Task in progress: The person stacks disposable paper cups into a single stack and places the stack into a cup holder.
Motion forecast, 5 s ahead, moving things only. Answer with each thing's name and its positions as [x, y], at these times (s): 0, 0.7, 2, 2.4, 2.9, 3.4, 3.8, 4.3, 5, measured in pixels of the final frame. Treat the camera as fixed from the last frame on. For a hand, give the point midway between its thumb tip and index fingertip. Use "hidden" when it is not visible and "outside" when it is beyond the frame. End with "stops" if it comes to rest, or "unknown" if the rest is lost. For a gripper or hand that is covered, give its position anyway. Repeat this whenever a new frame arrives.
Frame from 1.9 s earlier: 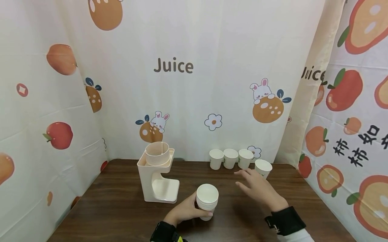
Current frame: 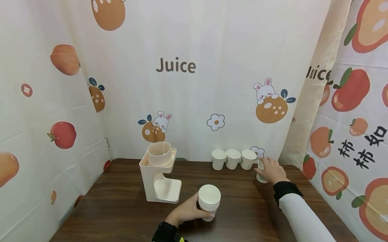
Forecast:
white paper cup with green logo: [262, 173] [262, 173] [248, 174] [242, 173] [237, 172] [230, 174] [224, 177] [217, 180] [211, 187]
right hand: [259, 165] [258, 166] [243, 168] [236, 168] [230, 167] [223, 169] [216, 176] [208, 182] [202, 190]

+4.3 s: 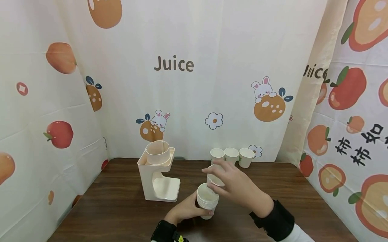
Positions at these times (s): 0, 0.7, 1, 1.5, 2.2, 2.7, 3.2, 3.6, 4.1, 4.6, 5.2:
white paper cup with green logo: [215, 179] [210, 185] [209, 189] [207, 193] stops
right hand: [206, 180] [200, 189] [199, 192] [198, 195] [198, 198] [198, 198] [204, 195] [209, 185] [212, 175] [214, 167] [213, 158]

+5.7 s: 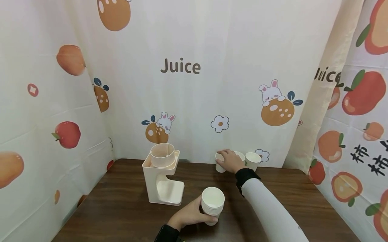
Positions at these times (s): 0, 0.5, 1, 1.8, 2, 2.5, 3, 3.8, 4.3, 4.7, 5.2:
white paper cup with green logo: [220, 163] [221, 163] [220, 163] [220, 169] [221, 171] [225, 176] [229, 184] [231, 189] [230, 185] [231, 182] [229, 180]
right hand: [217, 157] [216, 156] [215, 158] [215, 165] [216, 168] [219, 174] [224, 181] [225, 184] [226, 180] stops

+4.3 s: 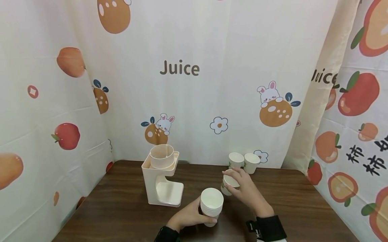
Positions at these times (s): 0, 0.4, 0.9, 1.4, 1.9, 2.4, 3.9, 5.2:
white paper cup with green logo: [229, 185] [230, 182] [229, 180] [220, 183] [215, 188] [213, 192] [212, 198] [212, 198]
right hand: [225, 180] [226, 178] [225, 177] [215, 185] [208, 190] [205, 195] [208, 202] [229, 179]

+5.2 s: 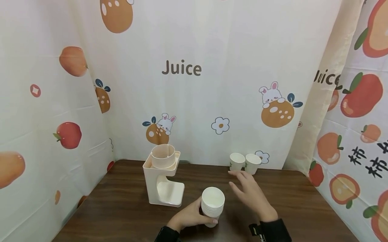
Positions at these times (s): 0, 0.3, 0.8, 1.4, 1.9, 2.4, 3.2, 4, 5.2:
white paper cup with green logo: [237, 162] [237, 162] [237, 162] [237, 162] [235, 164] [235, 164] [235, 169] [234, 180] [233, 184]
right hand: [231, 179] [232, 174] [233, 165] [232, 161] [231, 159] [232, 160] [230, 165] [228, 178] [228, 181]

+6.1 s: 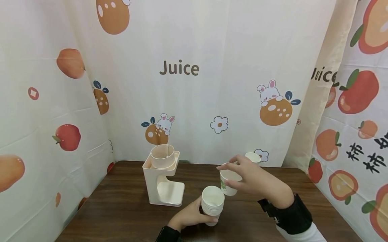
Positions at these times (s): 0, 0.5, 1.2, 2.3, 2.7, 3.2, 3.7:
white paper cup with green logo: [230, 182] [222, 183] [215, 188] [212, 197] stops
right hand: [222, 179] [214, 183] [207, 191] [204, 203] [204, 201] [213, 192] [230, 186]

